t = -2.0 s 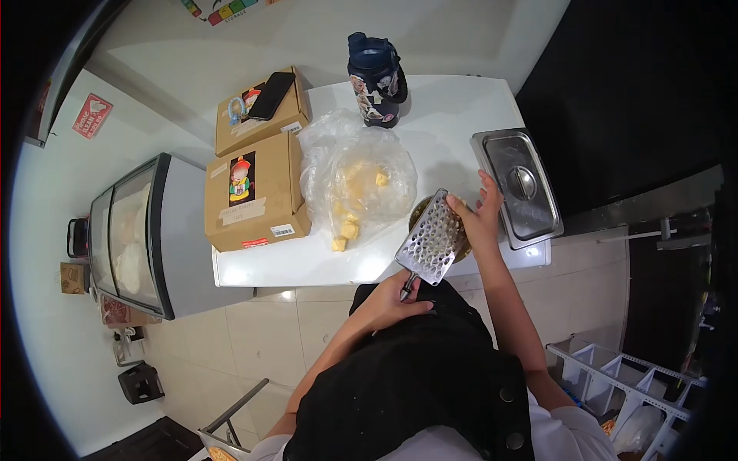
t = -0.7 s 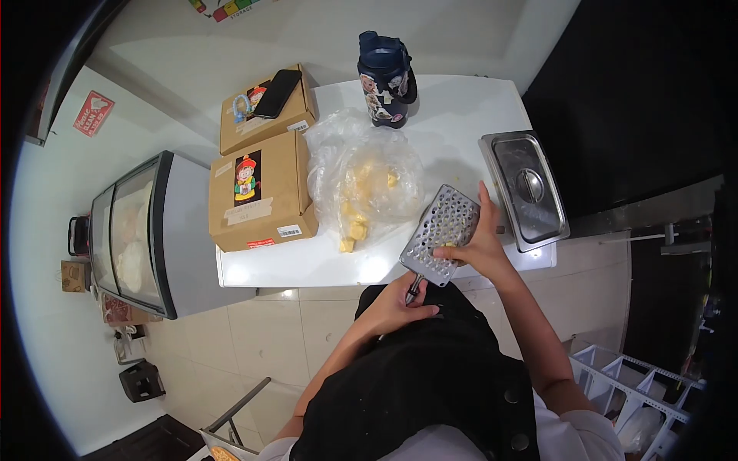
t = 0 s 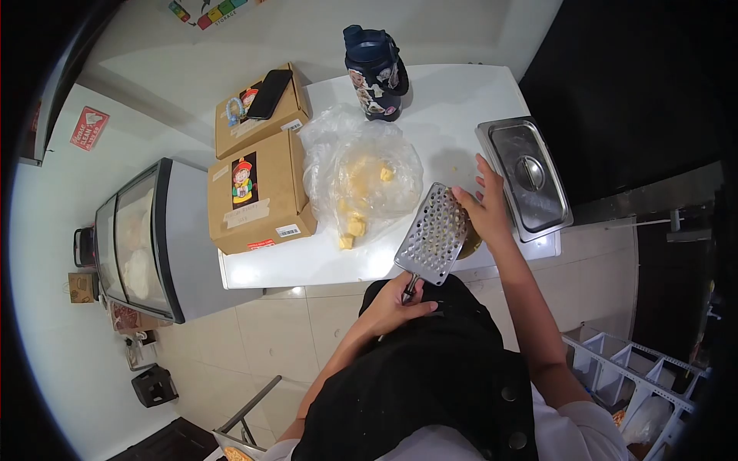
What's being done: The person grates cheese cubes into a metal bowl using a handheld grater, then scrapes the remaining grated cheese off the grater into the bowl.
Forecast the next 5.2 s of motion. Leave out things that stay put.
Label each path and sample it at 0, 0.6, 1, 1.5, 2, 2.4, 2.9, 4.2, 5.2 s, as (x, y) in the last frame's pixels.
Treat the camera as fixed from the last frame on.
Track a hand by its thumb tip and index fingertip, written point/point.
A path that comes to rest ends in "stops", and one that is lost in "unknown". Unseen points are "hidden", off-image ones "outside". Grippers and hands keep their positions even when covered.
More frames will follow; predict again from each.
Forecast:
right hand: (441, 208)/(477, 159) (481, 183)/(497, 147) (488, 174)/(483, 171) (476, 166)/(476, 168) (467, 171)/(466, 172) (458, 167)/(459, 168) (452, 239)/(451, 232) (437, 256)/(484, 205) (464, 208)/(503, 180)

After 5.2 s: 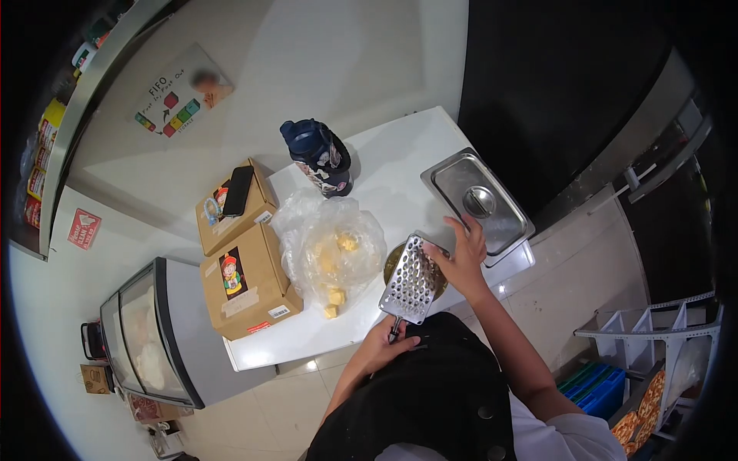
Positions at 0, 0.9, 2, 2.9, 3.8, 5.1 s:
right hand: (418, 256)/(448, 220) (420, 251)/(441, 218) (420, 253)/(441, 210) (421, 304)/(382, 225) (405, 284)/(426, 220) (436, 237)/(456, 198)

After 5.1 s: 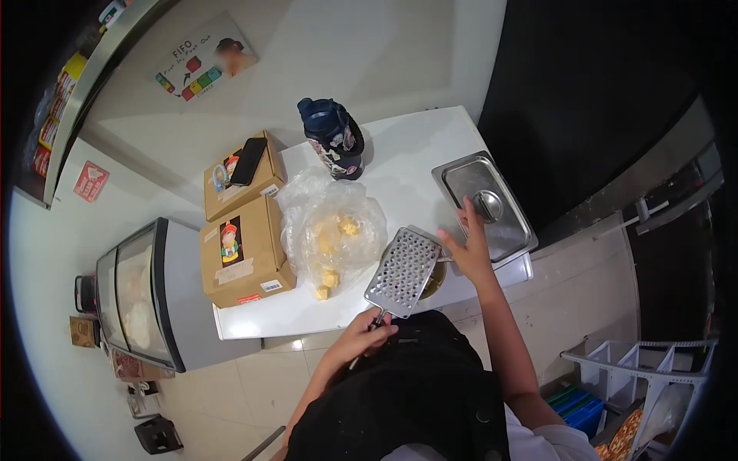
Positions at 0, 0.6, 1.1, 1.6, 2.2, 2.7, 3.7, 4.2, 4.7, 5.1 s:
flat metal grater with black handle: (402, 272) (416, 261) (421, 258) (401, 256) (399, 267) (396, 267) stops
left hand: (393, 331)/(389, 327) (401, 289)/(414, 289) (402, 283)/(413, 282) (380, 276)/(376, 276) (373, 280)/(368, 282) unknown
right hand: (438, 234)/(464, 199) (472, 228)/(461, 211) (461, 254)/(459, 233) (461, 297)/(463, 285) (413, 314)/(423, 296) (388, 314)/(399, 296) (391, 310)/(390, 301) (425, 282)/(424, 271) (430, 288)/(433, 276) (416, 316)/(422, 308)

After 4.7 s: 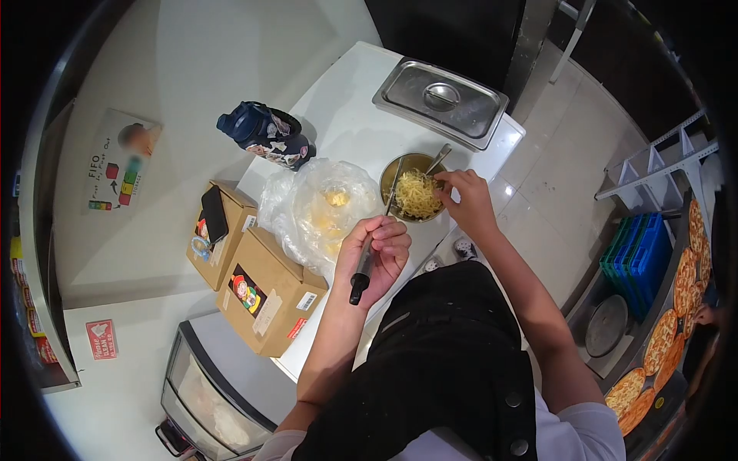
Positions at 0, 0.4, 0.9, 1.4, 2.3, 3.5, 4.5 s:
flat metal grater with black handle: (395, 187) (396, 187) (400, 193) (405, 194) (384, 175) (400, 152) hidden
right hand: (444, 193)/(438, 179) (451, 231)/(451, 220) (443, 231)/(444, 226) (449, 215)/(450, 212) (426, 182)/(419, 169) (457, 217)/(447, 198) (453, 207)/(444, 190)

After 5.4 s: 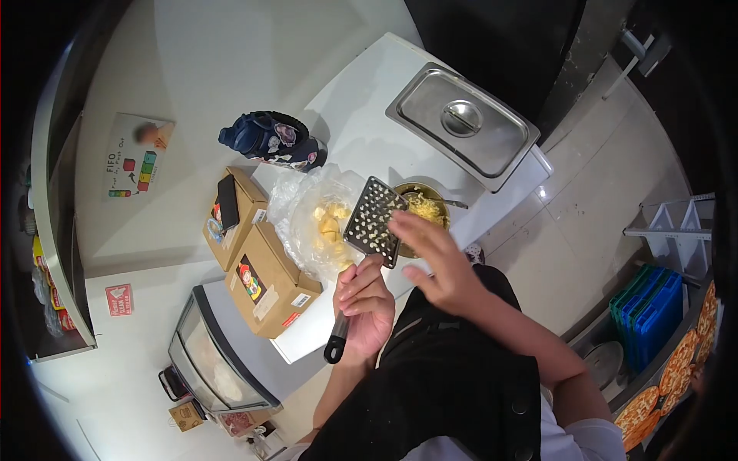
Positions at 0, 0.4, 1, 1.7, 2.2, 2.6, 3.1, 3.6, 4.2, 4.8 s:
flat metal grater with black handle: (376, 222) (385, 231) (377, 234) (393, 229) (378, 220) (384, 221) (387, 225) (378, 220) (368, 215) (376, 214)
left hand: (354, 268)/(354, 271) (363, 276)/(361, 278) (354, 278)/(353, 281) (365, 274)/(364, 277) (353, 265)/(352, 269) (358, 271)/(358, 273) (367, 283)/(369, 283) unknown
right hand: (409, 263)/(403, 217) (407, 259)/(406, 220) (400, 270)/(392, 230) (401, 278)/(395, 236) (410, 257)/(406, 218) (400, 239)/(396, 206) (404, 226)/(405, 193) (405, 244)/(407, 206) (397, 264)/(396, 219) (410, 242)/(410, 199)

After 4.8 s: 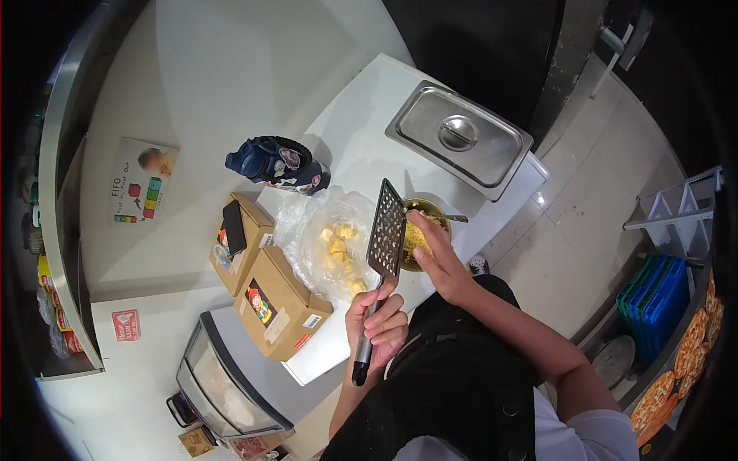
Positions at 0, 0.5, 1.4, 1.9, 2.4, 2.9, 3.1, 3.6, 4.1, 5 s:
flat metal grater with black handle: (386, 229) (392, 230) (390, 225) (389, 228) (385, 230) (378, 231) (379, 233) (379, 241) (373, 232) (382, 187)
left hand: (375, 294)/(377, 296) (380, 296)/(383, 297) (376, 289)/(378, 289) (375, 296)/(379, 298) (374, 299)/(376, 300) (368, 301)/(371, 302) (369, 305)/(372, 307) (369, 312)/(371, 312) (362, 296)/(363, 298) (375, 243)/(377, 245)
right hand: (418, 254)/(416, 214) (417, 259)/(414, 217) (419, 257)/(418, 216) (420, 234)/(416, 207) (413, 235)/(408, 214) (412, 224)/(410, 203) (408, 216)/(405, 202) (403, 217)/(396, 208) (392, 272)/(374, 242) (429, 254)/(424, 230)

